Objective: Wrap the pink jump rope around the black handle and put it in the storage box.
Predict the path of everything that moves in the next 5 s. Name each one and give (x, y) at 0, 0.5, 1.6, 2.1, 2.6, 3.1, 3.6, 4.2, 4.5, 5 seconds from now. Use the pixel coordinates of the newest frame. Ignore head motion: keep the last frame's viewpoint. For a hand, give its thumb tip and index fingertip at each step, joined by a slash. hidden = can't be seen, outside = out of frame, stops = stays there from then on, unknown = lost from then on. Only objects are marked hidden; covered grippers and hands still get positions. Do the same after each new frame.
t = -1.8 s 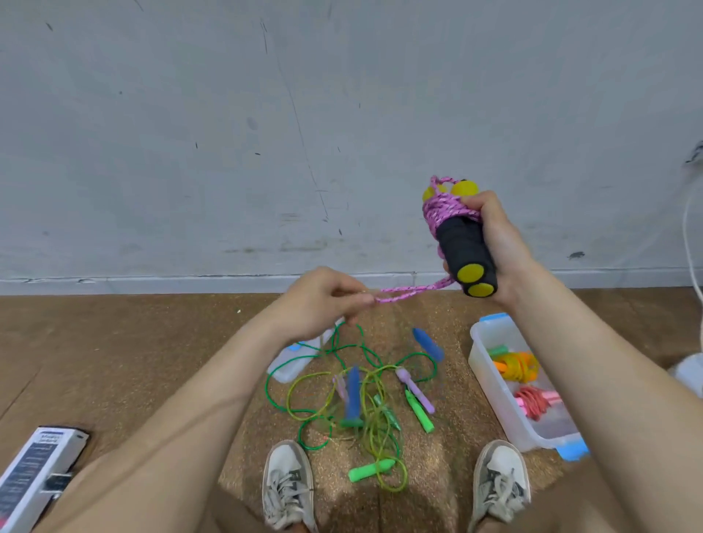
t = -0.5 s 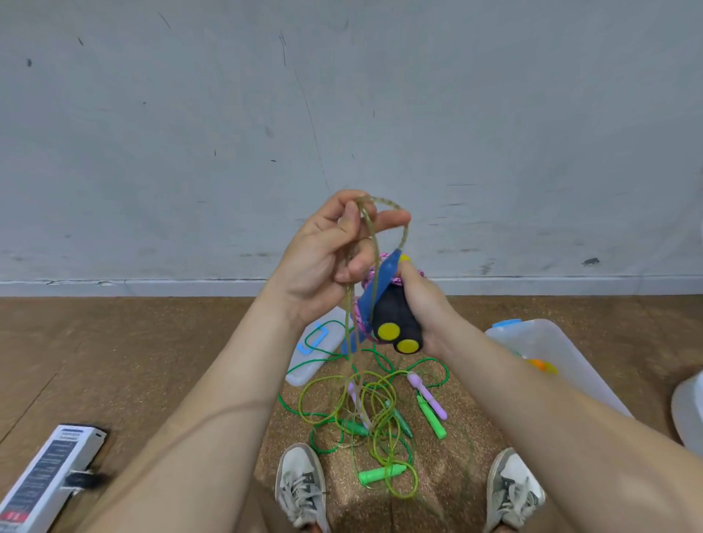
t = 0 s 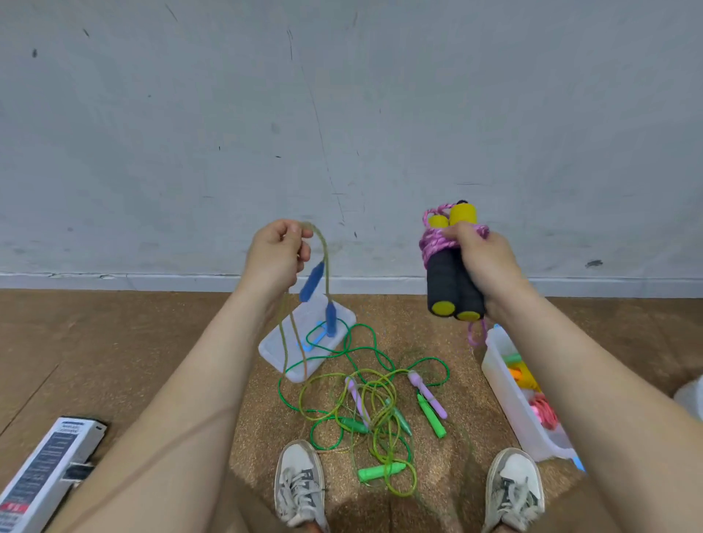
pink jump rope with black and yellow handles: (453, 259) (422, 253) (419, 299) (435, 298) (419, 312) (438, 310) (437, 305) (425, 304) (434, 295) (424, 296)
tan jump rope with blue handles: (314, 304) (340, 359) stops
left hand: (292, 226)/(311, 237) (421, 267)/(428, 284) (395, 272)/(395, 275) (381, 264)/(384, 260) (402, 256)/(389, 253) (398, 273)/(391, 265) (388, 290)/(391, 262) (379, 262)/(390, 232) (327, 228)/(338, 211) (361, 274)/(399, 244)
right hand: (444, 228)/(439, 246) (420, 224)/(400, 238) (390, 299)/(398, 268) (394, 285)/(409, 275) (375, 288)/(388, 282) (403, 285)/(409, 281) (402, 296)/(403, 279) (381, 267)/(404, 276) (414, 258)/(435, 264) (403, 258)/(411, 266)

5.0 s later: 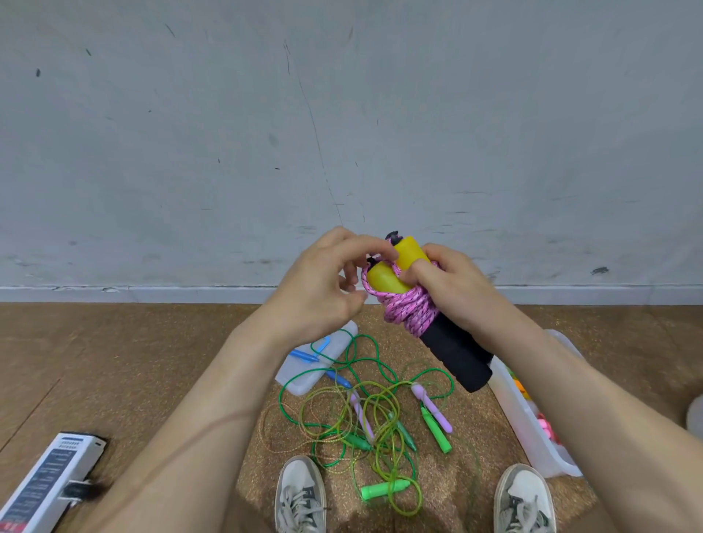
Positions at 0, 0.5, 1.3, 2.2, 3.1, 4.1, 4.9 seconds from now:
pink jump rope with black and yellow handles: (422, 311) (409, 312) (414, 300) (452, 300) (442, 293) (589, 370) (527, 380)
left hand: (356, 289)/(395, 258) (383, 273)/(387, 256) (366, 273)/(385, 255) (411, 258)/(410, 265) (419, 260)/(419, 258) (587, 359)/(568, 349) (528, 392)/(521, 380)
right hand: (399, 272)/(408, 280) (390, 284)/(397, 276) (394, 258)/(388, 252) (433, 227)/(396, 269) (421, 290)/(440, 232) (575, 376)/(575, 370) (526, 400)/(533, 378)

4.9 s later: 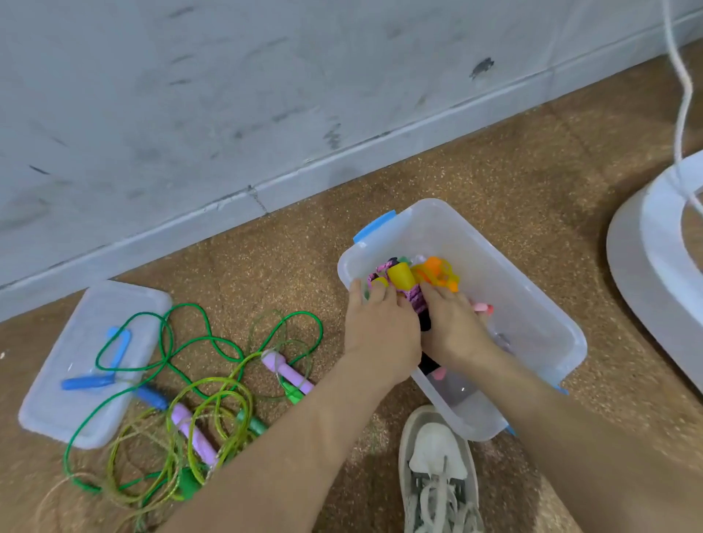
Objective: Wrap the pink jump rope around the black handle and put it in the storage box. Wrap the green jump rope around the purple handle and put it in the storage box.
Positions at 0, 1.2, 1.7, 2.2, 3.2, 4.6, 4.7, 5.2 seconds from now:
pink jump rope with black and yellow handles: (409, 293) (404, 327) stops
lime green jump rope with purple handles: (209, 420) (107, 474) hidden outside outside hidden hidden hidden
thin green jump rope with translucent teal handles: (225, 448) outside hidden outside hidden hidden hidden hidden
left hand: (407, 321)/(398, 300) (101, 436)/(82, 456) unknown
right hand: (409, 329)/(418, 281) (88, 509)/(44, 440) unknown

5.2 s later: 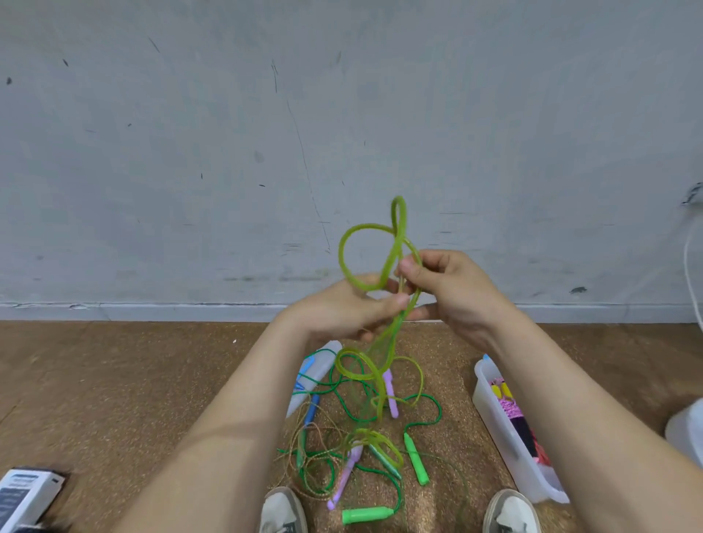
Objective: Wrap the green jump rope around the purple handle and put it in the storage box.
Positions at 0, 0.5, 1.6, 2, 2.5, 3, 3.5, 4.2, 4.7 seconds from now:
lime green jump rope with purple handles: (382, 335) (426, 314) (362, 330) (380, 346) (395, 334) (392, 333) (365, 336) (421, 369) (406, 379)
thin green jump rope with translucent teal handles: (384, 456) (350, 441) (385, 457) (413, 490) (337, 430) (384, 440) (389, 420) (395, 473) (395, 473)
left hand: (409, 290)/(412, 298) (246, 278)/(246, 289) (233, 206)/(238, 219) (345, 254)/(354, 288) (385, 305)/(389, 304) (390, 297)/(389, 300) (336, 351)/(334, 313) (391, 348)/(390, 311) (428, 369)/(431, 377)
right hand: (394, 264)/(391, 277) (494, 223)/(483, 226) (392, 387)/(403, 399) (388, 290)/(382, 313) (430, 222)/(425, 246) (415, 222)/(412, 252) (419, 243)/(417, 255) (426, 227)/(413, 240) (439, 221)/(428, 240)

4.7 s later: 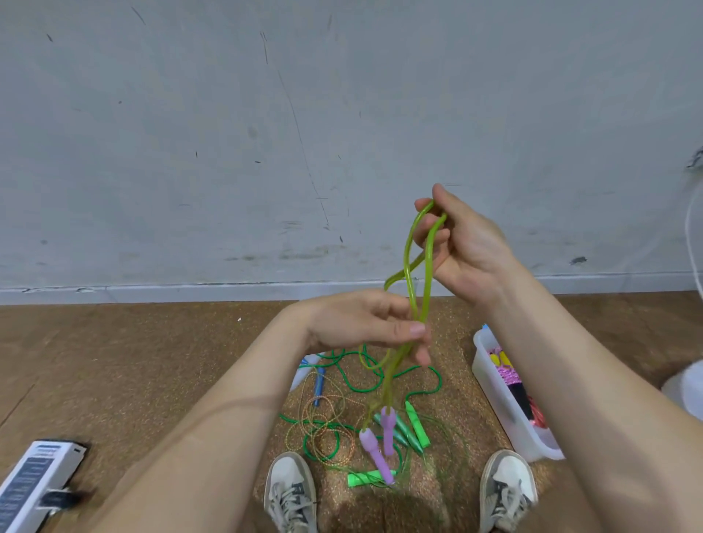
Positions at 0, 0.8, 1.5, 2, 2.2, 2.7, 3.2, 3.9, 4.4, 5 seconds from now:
lime green jump rope with purple handles: (401, 341) (360, 340) (354, 300) (361, 305) (359, 309) (350, 310) (345, 285) (351, 258) (388, 255) (379, 332)
left hand: (422, 330)/(425, 339) (382, 325)/(386, 326) (297, 227)/(324, 251) (315, 226)/(350, 243) (331, 227)/(359, 249) (340, 232)/(353, 236) (329, 206)/(347, 234) (309, 197)/(322, 238) (372, 271)/(363, 276) (371, 330)/(374, 319)
right hand: (432, 187)/(421, 206) (375, 233)/(370, 248) (351, 282)/(343, 301) (345, 275)/(336, 287) (335, 286)/(332, 301) (326, 298)/(322, 318) (321, 280)/(333, 305) (329, 264)/(342, 291) (398, 284)/(406, 282) (421, 323)/(415, 320)

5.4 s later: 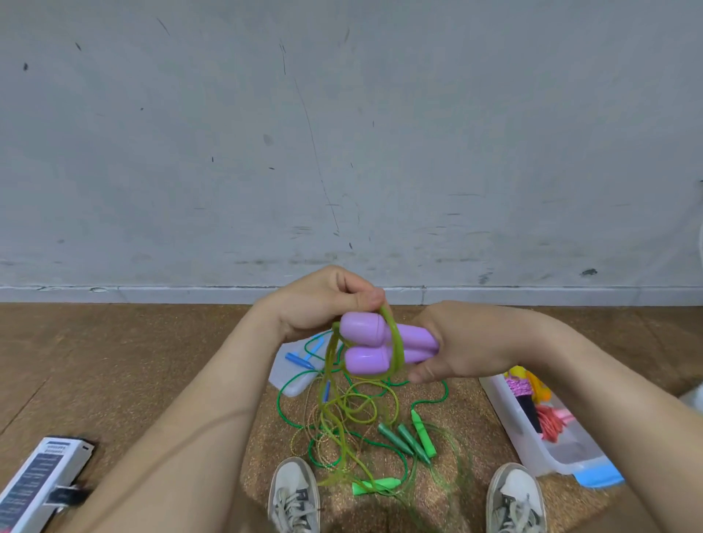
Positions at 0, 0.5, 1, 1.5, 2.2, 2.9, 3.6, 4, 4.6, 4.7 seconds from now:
lime green jump rope with purple handles: (384, 345) (396, 276) (410, 258) (398, 326) (380, 318) (428, 246) (370, 343) (389, 266) (429, 252) (417, 264)
left hand: (390, 309)/(390, 323) (383, 287)/(382, 299) (379, 288)/(368, 292) (403, 316)/(400, 307) (387, 309)/(392, 318) (400, 283)/(383, 290) (394, 300)/(391, 306) (388, 288)/(388, 292) (399, 291)/(376, 297) (405, 293)/(380, 293)
right hand: (405, 376)/(426, 358) (388, 320)/(418, 328) (402, 289)/(422, 290) (403, 343)/(410, 340) (390, 345)/(424, 357) (426, 282)/(440, 278) (382, 386)/(396, 350) (389, 269)/(412, 306) (421, 282)/(412, 284) (415, 294)/(405, 272)

